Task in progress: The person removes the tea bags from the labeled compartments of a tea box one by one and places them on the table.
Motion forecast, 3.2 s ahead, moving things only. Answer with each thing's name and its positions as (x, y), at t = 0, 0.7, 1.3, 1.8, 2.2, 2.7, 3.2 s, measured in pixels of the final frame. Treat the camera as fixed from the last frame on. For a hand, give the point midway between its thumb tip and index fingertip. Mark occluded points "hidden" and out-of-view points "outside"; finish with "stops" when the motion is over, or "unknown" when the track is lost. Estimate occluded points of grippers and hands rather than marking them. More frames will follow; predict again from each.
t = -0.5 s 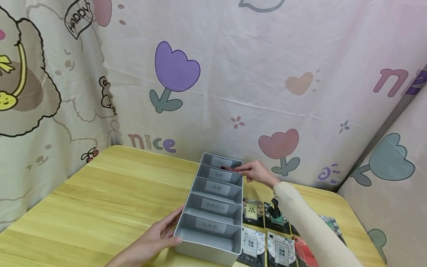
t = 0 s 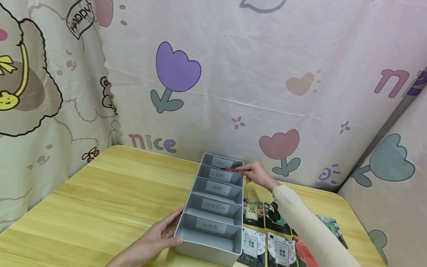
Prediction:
red and black tea bag packet: (230, 170) (232, 166) (233, 163) (230, 176) (234, 183) (245, 192) (258, 204)
right hand: (234, 172) (237, 163) (241, 158) (238, 168) (242, 174) (254, 183) (268, 195)

